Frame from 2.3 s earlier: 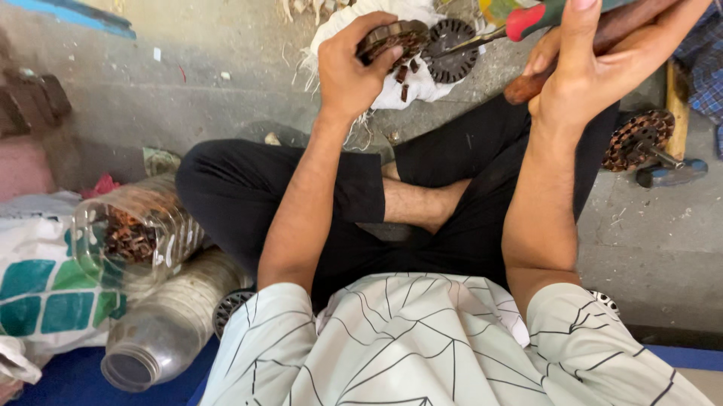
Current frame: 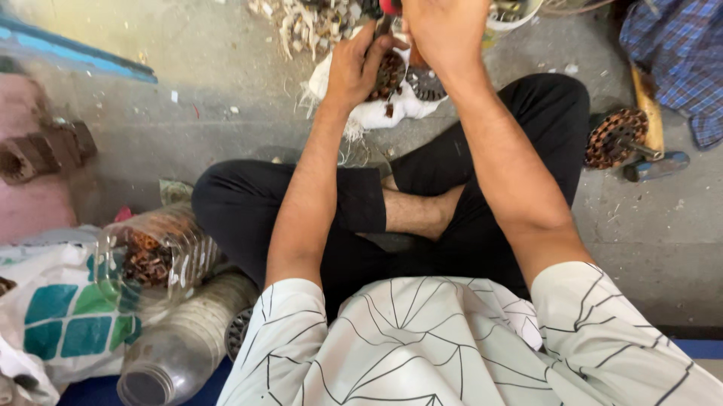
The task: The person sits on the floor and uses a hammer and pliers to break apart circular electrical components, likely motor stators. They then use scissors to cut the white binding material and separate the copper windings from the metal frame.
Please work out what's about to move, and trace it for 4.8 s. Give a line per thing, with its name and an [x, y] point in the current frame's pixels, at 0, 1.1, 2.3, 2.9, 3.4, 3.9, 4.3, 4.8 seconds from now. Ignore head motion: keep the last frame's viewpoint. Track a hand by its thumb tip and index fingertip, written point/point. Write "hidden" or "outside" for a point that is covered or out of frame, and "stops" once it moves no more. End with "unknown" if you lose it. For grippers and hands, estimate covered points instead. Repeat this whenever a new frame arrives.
screwdriver with red and green handle: [389, 9] outside [393, 2] [425, 18] [492, 32] [476, 42] [475, 36] [471, 35]
hammer with reddish-brown wooden handle: [420, 39] outside outside [461, 23] [550, 41] [540, 38] [532, 35] [546, 25]
left hand: [387, 36]/[386, 34] [388, 22]/[396, 22] [391, 42]/[384, 46] [370, 42]/[389, 13] [383, 48]/[382, 57] [375, 80]/[383, 58] [384, 80]/[385, 56] [382, 80]/[380, 59]
right hand: outside outside outside outside outside/[539, 34] [519, 1]/[526, 30] outside/[515, 41] [524, 4]/[553, 4]

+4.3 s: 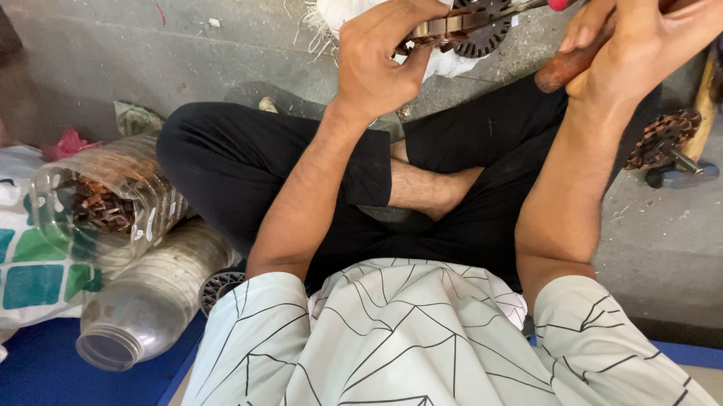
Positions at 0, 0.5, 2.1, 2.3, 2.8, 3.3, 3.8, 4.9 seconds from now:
round stator with copper windings: [438, 28] [428, 13] [445, 32] [438, 31] [433, 18] [436, 12] [436, 13] [433, 41]
screwdriver with red and green handle: [557, 3] [552, 1] outside outside outside outside outside outside
hammer with reddish-brown wooden handle: [633, 23] [656, 14] [530, 40] outside hidden hidden hidden [552, 15]
left hand: [425, 38]/[438, 9] [414, 29]/[419, 0] outside outside outside outside outside outside
right hand: outside/[605, 23] outside outside outside outside outside outside outside

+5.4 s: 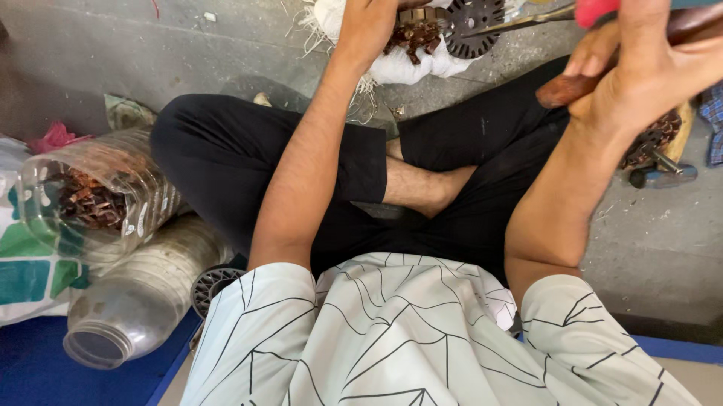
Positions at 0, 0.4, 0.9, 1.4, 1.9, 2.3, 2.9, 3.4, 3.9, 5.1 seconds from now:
round stator with copper windings: [418, 21] [423, 24] [423, 26] [424, 31] [414, 19] [406, 23] [397, 22] [400, 31] [408, 31] [381, 26]
screwdriver with red and green handle: [590, 12] [559, 16] [527, 14] [549, 27] outside stops
hammer with reddish-brown wooden handle: [683, 28] [628, 24] [580, 41] [616, 25] [548, 13] outside stops
left hand: outside [431, 1]/[414, 2] [410, 2]/[409, 9] [416, 4]/outside [414, 4]/outside outside outside outside/[393, 2] [410, 21]/[411, 0] [367, 49]/[363, 26]
right hand: outside/[659, 5] outside outside [554, 6]/outside [486, 19]/[510, 6] [432, 39]/outside [394, 47]/[409, 32] [413, 33]/[413, 47] [432, 15]/[444, 13] [454, 29]/[465, 21]

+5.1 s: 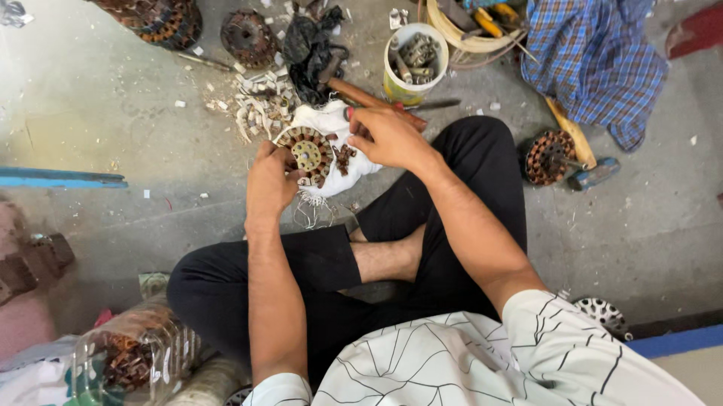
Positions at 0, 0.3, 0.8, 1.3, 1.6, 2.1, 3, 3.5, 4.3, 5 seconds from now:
scissors with dark grey handles: hidden hidden hidden hidden [488, 185] [469, 184] [325, 226] [328, 221] [322, 214] [320, 213]
left hand: [301, 173]/[292, 161] [302, 175]/[292, 157] [288, 175]/[290, 169] [293, 165]/[285, 157] [298, 163]/[283, 158] [295, 165]/[285, 164] [279, 166]/[278, 166] stops
right hand: [351, 140]/[356, 133] [348, 81]/[349, 70] [363, 55]/[362, 42] unknown

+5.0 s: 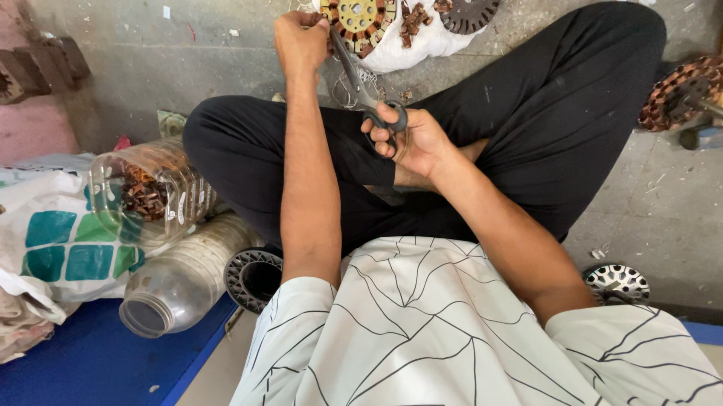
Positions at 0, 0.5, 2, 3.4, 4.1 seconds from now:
round stator with copper windings: [357, 14] [355, 15] [358, 16] [366, 10] [342, 14]
scissors with dark grey handles: [363, 94] [368, 96] [368, 89] [424, 54] [411, 68]
left hand: [323, 19]/[316, 19] [321, 21]/[321, 23] [324, 24]/[323, 26] outside [384, 5]/outside
right hand: [385, 104]/[374, 117] [389, 106]/[379, 122] [396, 92]/[377, 109] [451, 76]/[426, 88] [427, 87]/[409, 107]

